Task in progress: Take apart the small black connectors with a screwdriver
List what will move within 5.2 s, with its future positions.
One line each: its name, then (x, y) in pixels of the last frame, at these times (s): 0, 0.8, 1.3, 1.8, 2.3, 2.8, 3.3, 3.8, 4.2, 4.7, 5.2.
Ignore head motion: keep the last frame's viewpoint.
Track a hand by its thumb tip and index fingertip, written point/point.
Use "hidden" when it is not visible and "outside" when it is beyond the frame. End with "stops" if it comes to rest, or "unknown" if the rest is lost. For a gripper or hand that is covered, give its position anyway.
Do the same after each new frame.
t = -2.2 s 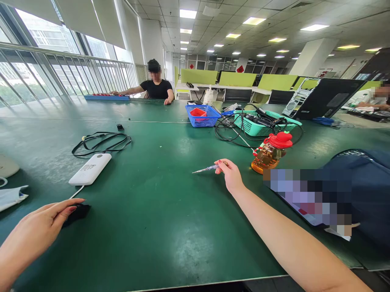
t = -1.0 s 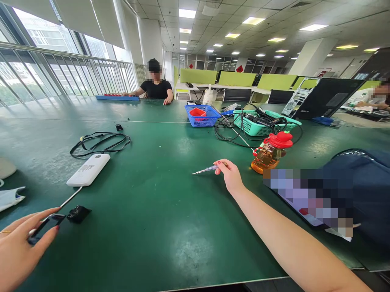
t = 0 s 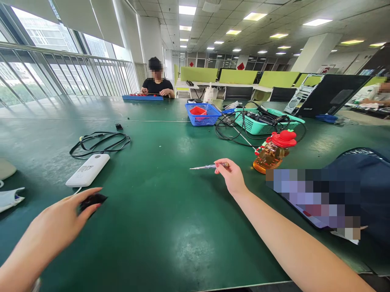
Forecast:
clear-handled screwdriver: (208, 166) (203, 179) (202, 183) (200, 182) (198, 182) (196, 185) (196, 183) (192, 186) stops
small black connector: (93, 201) (185, 170) stops
left hand: (97, 199)/(100, 191) (188, 175)/(186, 160) (188, 175)/(186, 167) (188, 175)/(186, 167) (188, 175)/(186, 167) (187, 175)/(186, 167) (188, 175)/(186, 167) (186, 175)/(186, 167) (187, 175)/(187, 167) (187, 173)/(185, 166) (188, 175)/(186, 170)
right hand: (215, 164)/(214, 164) (205, 181)/(203, 179) (200, 185)/(199, 184) (201, 185)/(200, 184) (199, 186)/(198, 184) (200, 190)/(195, 189) (202, 189)/(195, 188) (199, 195)/(194, 195) stops

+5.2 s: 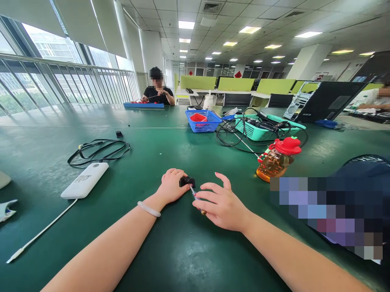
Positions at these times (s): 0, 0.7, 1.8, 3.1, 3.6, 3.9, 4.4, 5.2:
clear-handled screwdriver: (195, 195) (195, 196) (194, 204) (199, 194) (198, 196) stops
right hand: (202, 204)/(195, 205) (203, 205)/(196, 206) (199, 214)/(198, 217) (208, 195)/(199, 199) (206, 200)/(196, 203) stops

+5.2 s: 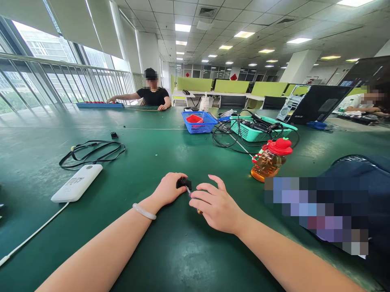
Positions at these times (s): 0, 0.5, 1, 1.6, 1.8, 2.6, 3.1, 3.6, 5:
clear-handled screwdriver: (192, 198) (192, 199) (192, 199) (193, 198) (193, 196) (196, 189) (199, 185) (202, 186) (205, 186)
left hand: (185, 187)/(188, 178) (185, 187)/(188, 179) (185, 187)/(188, 179) (184, 187)/(188, 180) (185, 187)/(188, 178) (186, 187)/(187, 176) (187, 187)/(188, 177) (187, 187)/(188, 180) (191, 194)/(192, 184)
right hand: (200, 203)/(192, 206) (199, 205)/(191, 208) (200, 205)/(191, 208) (199, 203)/(192, 206) (200, 203)/(193, 205) (203, 195)/(194, 197) (206, 189)/(197, 190) (203, 187)/(200, 186) (205, 185)/(203, 185)

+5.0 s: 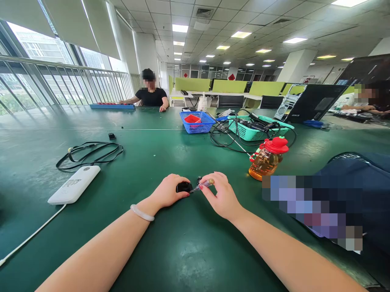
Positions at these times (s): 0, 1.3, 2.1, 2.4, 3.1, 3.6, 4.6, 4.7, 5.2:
clear-handled screwdriver: (202, 186) (201, 190) (201, 195) (197, 194) (201, 183) (202, 185) (220, 172) (219, 173) (217, 174)
left hand: (189, 194)/(190, 184) (189, 195)/(192, 184) (189, 194)/(191, 182) (191, 197)/(193, 185) (192, 198)/(193, 185) (191, 198)/(193, 182) (178, 180)/(183, 178) (179, 182)/(183, 179) (192, 192)/(194, 182)
right hand: (202, 184)/(201, 185) (203, 191)/(197, 190) (200, 196)/(197, 194) (199, 196)/(193, 194) (203, 181)/(203, 181) (203, 186)/(199, 185) (224, 168)/(223, 164) (222, 169)/(221, 164) (218, 173)/(216, 166)

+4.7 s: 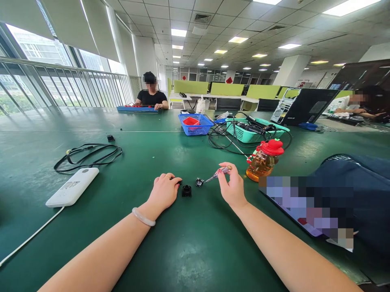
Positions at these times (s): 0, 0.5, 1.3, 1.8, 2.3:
small black connector: (186, 191) (186, 190) (185, 193) (185, 196) (181, 203)
black connector insert with metal contacts: (199, 182) (199, 182) (193, 190) (191, 196) hidden
left hand: (178, 183)/(182, 181) (191, 193)/(193, 184) (192, 198)/(194, 182) (193, 200)/(195, 192) (183, 209)/(186, 206)
right hand: (220, 171)/(220, 166) (216, 174)/(215, 167) (216, 174)/(214, 168) (216, 174)/(214, 168) (213, 176)/(210, 170)

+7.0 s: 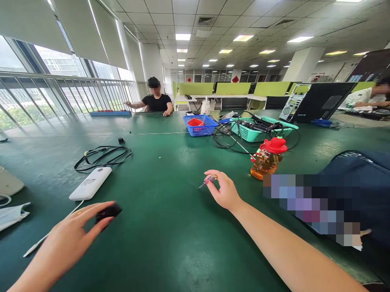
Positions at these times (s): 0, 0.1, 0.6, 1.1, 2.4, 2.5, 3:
clear-handled screwdriver: (208, 181) (207, 182) (204, 187) (198, 194) (193, 191) (192, 192) (195, 199)
small black connector: (109, 213) (138, 202) (188, 179) stops
left hand: (108, 215)/(112, 202) (140, 206)/(144, 194) (188, 181)/(193, 177) (187, 183)/(186, 177) stops
right hand: (208, 180)/(205, 175) (206, 183)/(203, 177) (205, 190)/(199, 189) (199, 197)/(192, 196) (205, 204)/(197, 210) (204, 204)/(197, 211) (200, 207)/(192, 209)

